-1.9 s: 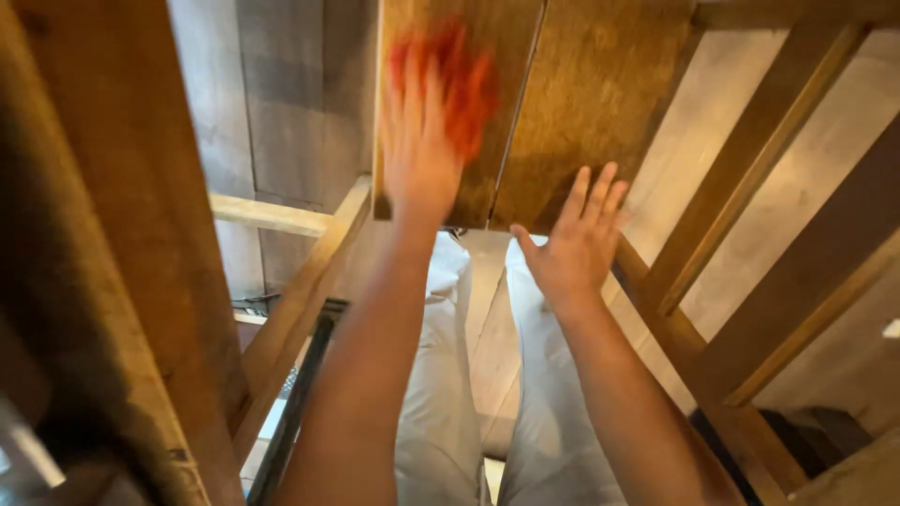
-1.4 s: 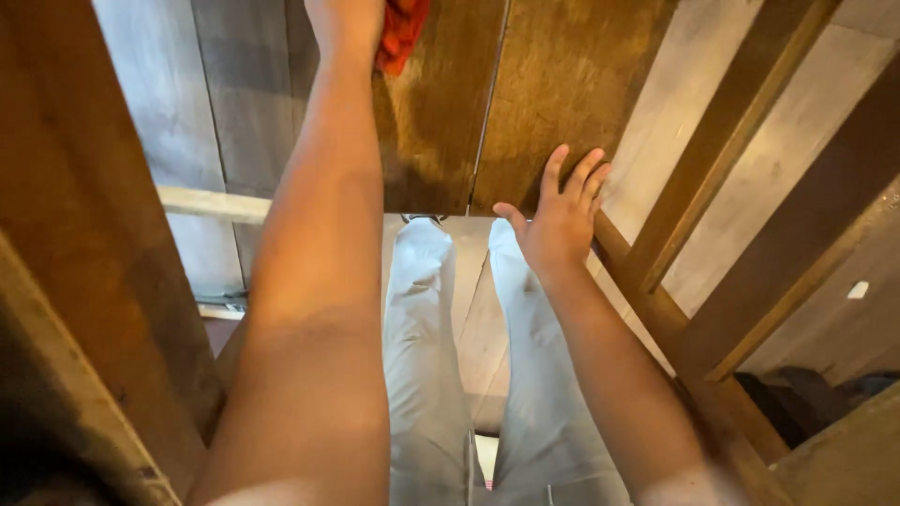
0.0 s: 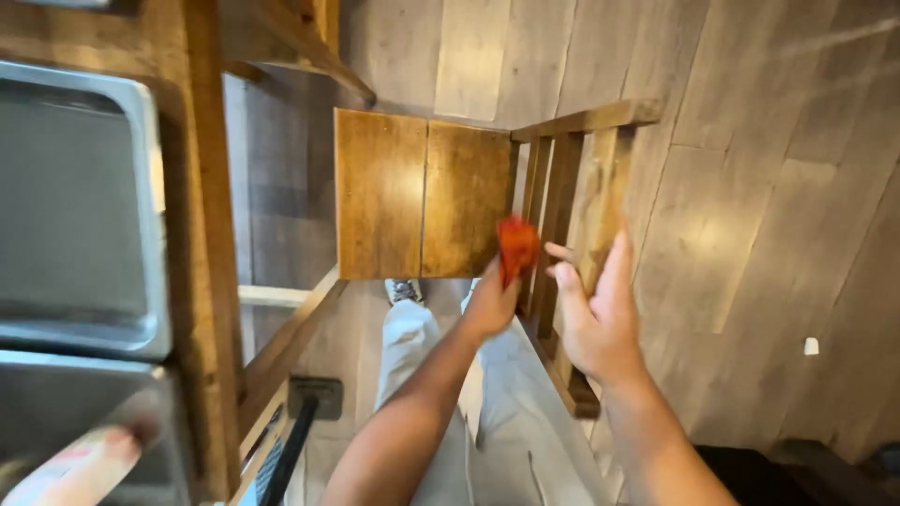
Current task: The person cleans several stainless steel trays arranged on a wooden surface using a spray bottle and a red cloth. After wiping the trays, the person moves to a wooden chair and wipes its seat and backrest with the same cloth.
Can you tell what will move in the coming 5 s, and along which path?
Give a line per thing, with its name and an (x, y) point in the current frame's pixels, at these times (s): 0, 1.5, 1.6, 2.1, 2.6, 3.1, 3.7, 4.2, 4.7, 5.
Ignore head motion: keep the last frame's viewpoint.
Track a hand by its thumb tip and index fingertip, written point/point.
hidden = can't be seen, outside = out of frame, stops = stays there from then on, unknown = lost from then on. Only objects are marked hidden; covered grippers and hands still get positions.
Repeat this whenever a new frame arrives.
red-orange cloth: (516, 249) hidden (542, 224) (522, 331) (488, 326) (479, 357) (450, 370) (600, 358) (744, 348) (709, 325)
wooden chair with slatted back: (492, 218) (492, 218) (492, 218) (492, 218) (475, 237) (482, 230) (582, 257) (603, 267) (681, 313) (622, 267)
left hand: (515, 273)/(517, 248) (531, 320)/(551, 289) (540, 253)/(547, 219) (522, 352)/(545, 330) (472, 291)/(490, 272) (462, 326)/(476, 305) (423, 341)/(442, 314) (562, 357)/(586, 325) (679, 351)/(645, 235) (681, 283)/(663, 240)
right hand: (562, 269)/(609, 216) (560, 275)/(610, 216) (561, 275)/(610, 217) (562, 287)/(607, 226) (558, 295)/(602, 231) (538, 275)/(545, 263) (570, 289)/(582, 283) (560, 326)/(545, 275) (794, 325)/(725, 256) (769, 286)/(720, 258)

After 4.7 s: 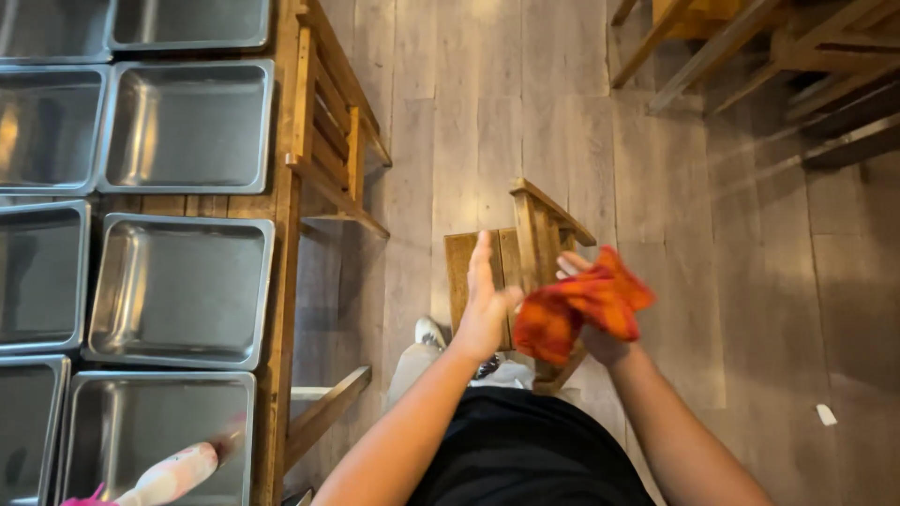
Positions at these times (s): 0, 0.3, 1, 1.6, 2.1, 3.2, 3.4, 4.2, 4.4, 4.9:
red-orange cloth: (584, 305) (579, 306) (462, 229) (455, 291) (468, 218) (481, 270) (474, 286) (445, 230) (451, 289) (482, 250)
wooden chair with slatted back: (523, 274) (527, 282) (488, 272) (474, 274) (481, 280) (496, 288) (486, 294) (450, 289) stops
left hand: (531, 297)/(494, 238) (553, 281)/(552, 267) (455, 270)/(479, 276) (424, 262)/(464, 266) (427, 272)/(430, 285) (452, 281)/(429, 251) (441, 283)/(417, 254) (408, 281)/(388, 253) (410, 284)/(388, 254) (401, 283)/(398, 258)
right hand: (593, 281)/(565, 259) (596, 274)/(578, 269) (466, 206)/(501, 182) (483, 282)/(481, 274) (470, 232)/(483, 223) (475, 290)/(467, 269) (467, 301)/(466, 270) (436, 238)/(440, 231) (442, 297)/(446, 273) (475, 253)/(472, 233)

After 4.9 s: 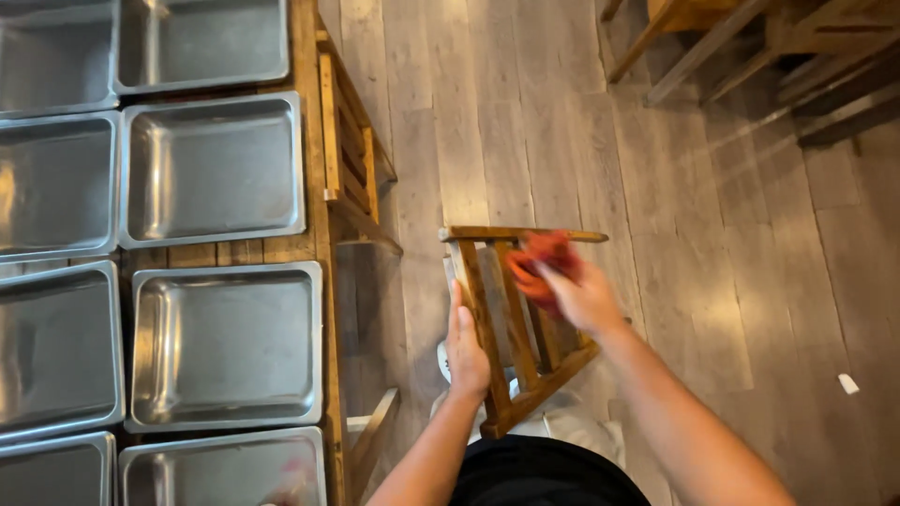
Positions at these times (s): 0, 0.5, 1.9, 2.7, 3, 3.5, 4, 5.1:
red-orange cloth: (543, 268) (524, 384) (520, 278) (541, 410) (554, 348) (590, 299) (521, 264) (560, 309)
wooden chair with slatted back: (517, 312) (535, 310) (540, 262) (539, 298) (523, 298) (494, 299) (504, 294) (498, 288)
left hand: (467, 312)/(456, 285) (475, 305)/(467, 278) (499, 287)/(460, 263) (505, 297)/(464, 271) (476, 304)/(432, 277) (440, 324)/(391, 293) (446, 338)/(410, 307) (433, 324)/(412, 295)
right hand: (537, 273)/(529, 251) (546, 369)/(517, 337) (499, 319)/(488, 276) (537, 464)/(528, 416) (572, 373)/(559, 357) (607, 296)/(604, 286) (534, 270)/(541, 236) (555, 330)/(549, 297)

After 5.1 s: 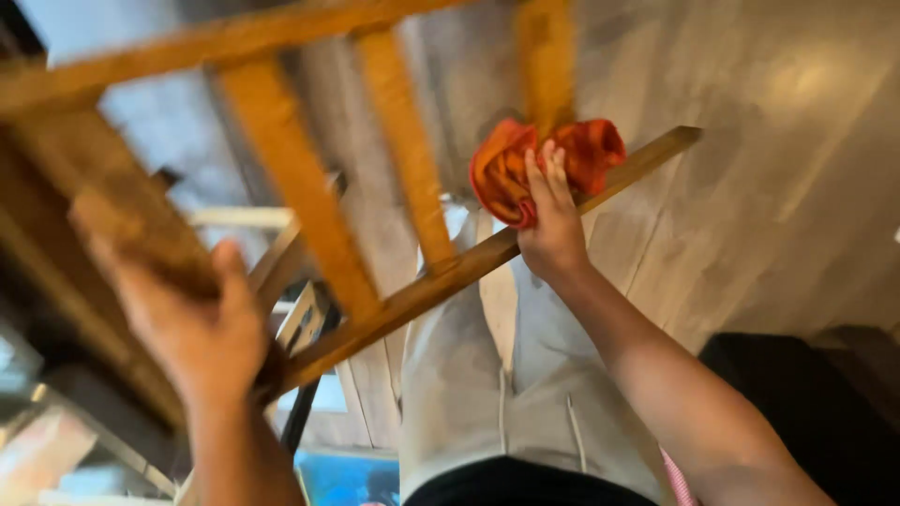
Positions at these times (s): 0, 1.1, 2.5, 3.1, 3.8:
red-orange cloth: (541, 167) hidden (431, 177) (330, 319) (683, 203)
wooden chair with slatted back: (387, 162) (369, 140) (352, 188) (381, 173) (457, 205)
left hand: (220, 251)/(85, 238) (210, 220)/(56, 168) (196, 200)/(23, 164) (225, 220)/(83, 176) (334, 263)/(323, 249)

